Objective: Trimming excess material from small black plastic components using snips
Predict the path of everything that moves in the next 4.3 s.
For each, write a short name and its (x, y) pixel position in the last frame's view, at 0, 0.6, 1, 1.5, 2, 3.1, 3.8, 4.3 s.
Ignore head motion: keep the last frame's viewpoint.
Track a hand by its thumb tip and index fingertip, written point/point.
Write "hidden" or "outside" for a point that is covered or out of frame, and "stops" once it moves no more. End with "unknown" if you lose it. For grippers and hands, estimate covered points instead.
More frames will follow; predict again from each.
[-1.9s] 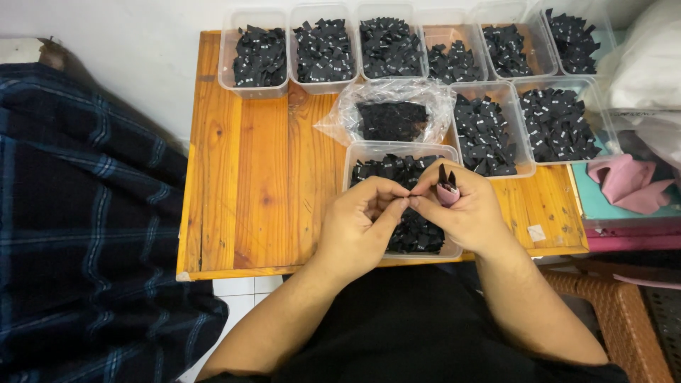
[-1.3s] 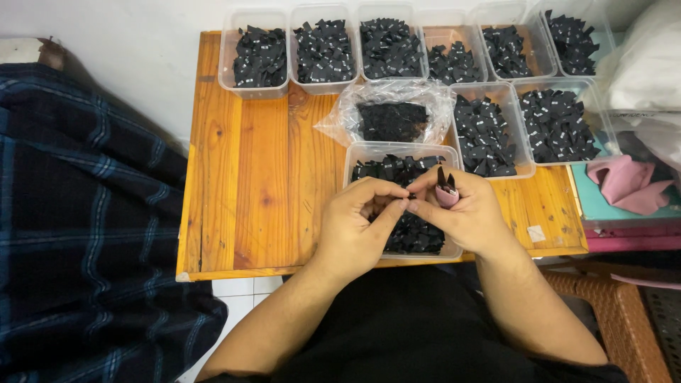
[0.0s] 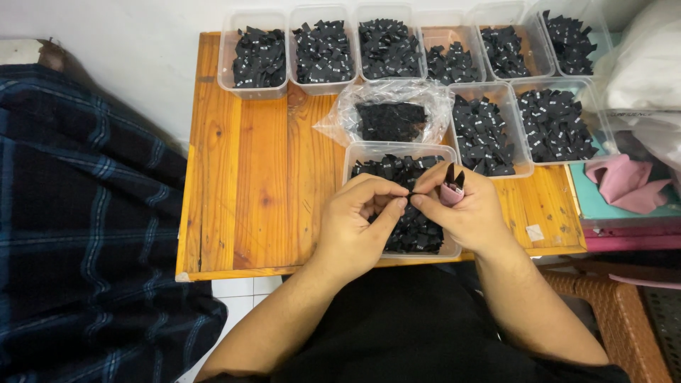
left hand: (400, 199)/(406, 192) (405, 202)/(409, 195) (405, 202)/(409, 195) (406, 204)/(410, 197) stops

